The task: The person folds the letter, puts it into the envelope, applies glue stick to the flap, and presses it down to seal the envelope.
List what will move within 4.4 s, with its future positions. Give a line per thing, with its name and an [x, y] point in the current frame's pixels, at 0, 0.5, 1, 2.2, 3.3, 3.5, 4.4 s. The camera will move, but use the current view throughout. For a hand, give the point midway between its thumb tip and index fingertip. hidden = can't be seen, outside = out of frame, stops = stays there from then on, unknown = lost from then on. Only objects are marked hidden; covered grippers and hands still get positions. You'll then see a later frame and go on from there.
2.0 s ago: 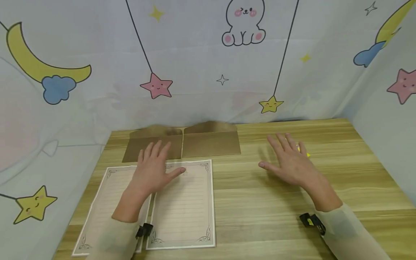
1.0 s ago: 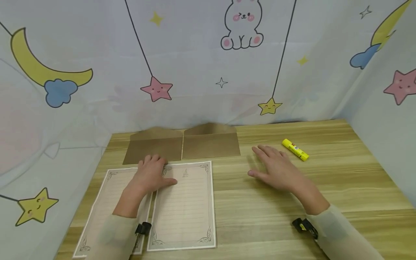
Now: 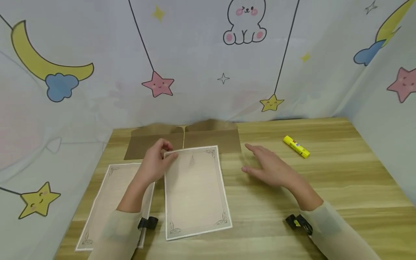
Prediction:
cream lined letter paper: [195, 190] [215, 178] [224, 171] [228, 159] [226, 150] stops
left hand: [173, 151] [184, 144] [192, 137] [199, 148] stops
right hand: [239, 156] [236, 154] [240, 156] [246, 147] [242, 149] [242, 147] [245, 145]

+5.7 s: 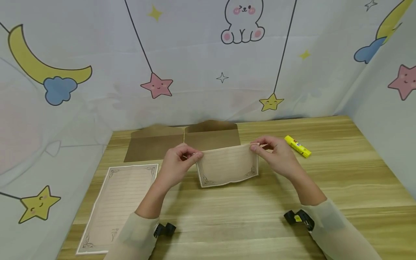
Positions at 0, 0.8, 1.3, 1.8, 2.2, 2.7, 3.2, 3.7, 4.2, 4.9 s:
cream lined letter paper: [228, 165] [232, 184] [229, 189] [218, 156] [224, 158] [227, 160] [227, 166] [225, 165] [226, 169] [226, 165]
left hand: [199, 156] [212, 168] [214, 174] [199, 154] [203, 156] [203, 154] [203, 156] [205, 155] [215, 162] [212, 157]
right hand: [247, 147] [239, 153] [235, 153] [239, 149] [237, 156] [239, 149] [241, 151] [237, 151] [229, 161] [233, 157]

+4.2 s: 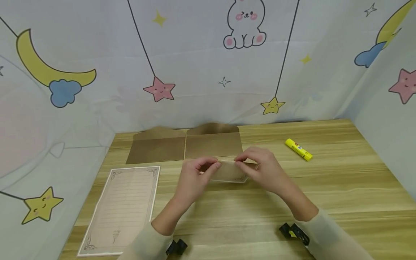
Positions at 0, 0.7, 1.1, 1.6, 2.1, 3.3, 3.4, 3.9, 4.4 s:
cream lined letter paper: [228, 171] [228, 168] [228, 165] [233, 177] [246, 166] [221, 150] [220, 147] [227, 149] [230, 151]
left hand: [217, 164] [214, 159] [212, 158] [226, 169] [223, 171] [203, 155] [202, 155] [212, 163] [218, 165]
right hand: [231, 163] [235, 160] [240, 157] [230, 166] [243, 155] [244, 140] [245, 141] [235, 151] [238, 151]

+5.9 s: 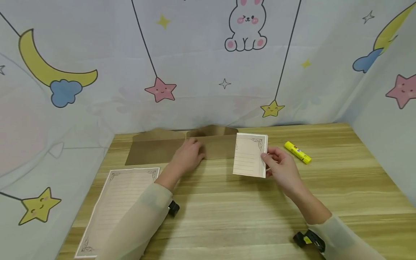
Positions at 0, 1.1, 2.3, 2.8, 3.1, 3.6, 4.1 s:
brown kraft envelope: [213, 144] [221, 173] [223, 182] [217, 167] [216, 164] [218, 164] [220, 167]
left hand: [201, 149] [204, 172] [198, 176] [195, 156] [191, 148] [197, 151] [198, 151]

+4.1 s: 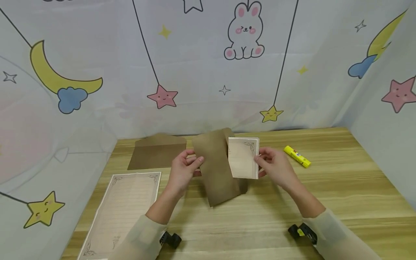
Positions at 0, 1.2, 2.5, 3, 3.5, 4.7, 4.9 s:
brown kraft envelope: [220, 168] [222, 167] [231, 159] [233, 161] [234, 161] [222, 155] [216, 151]
left hand: [199, 155] [205, 154] [211, 159] [212, 160] [213, 160] [205, 161] [203, 159]
right hand: [249, 156] [242, 160] [241, 158] [238, 160] [238, 160] [249, 151] [253, 149]

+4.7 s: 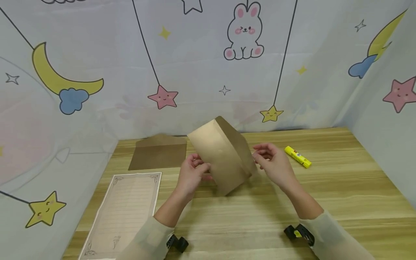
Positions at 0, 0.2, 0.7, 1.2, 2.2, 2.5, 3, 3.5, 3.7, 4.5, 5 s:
brown kraft envelope: [222, 155] [216, 151] [215, 149] [220, 153] [231, 174] [233, 178] stops
left hand: [205, 161] [203, 159] [208, 161] [203, 159] [197, 176] [199, 179] [200, 184] [200, 181] [199, 174] [203, 161] [207, 161]
right hand: [249, 151] [253, 149] [239, 160] [244, 160] [255, 171] [257, 175] [257, 178] [258, 175] [261, 168] [279, 148] [285, 152]

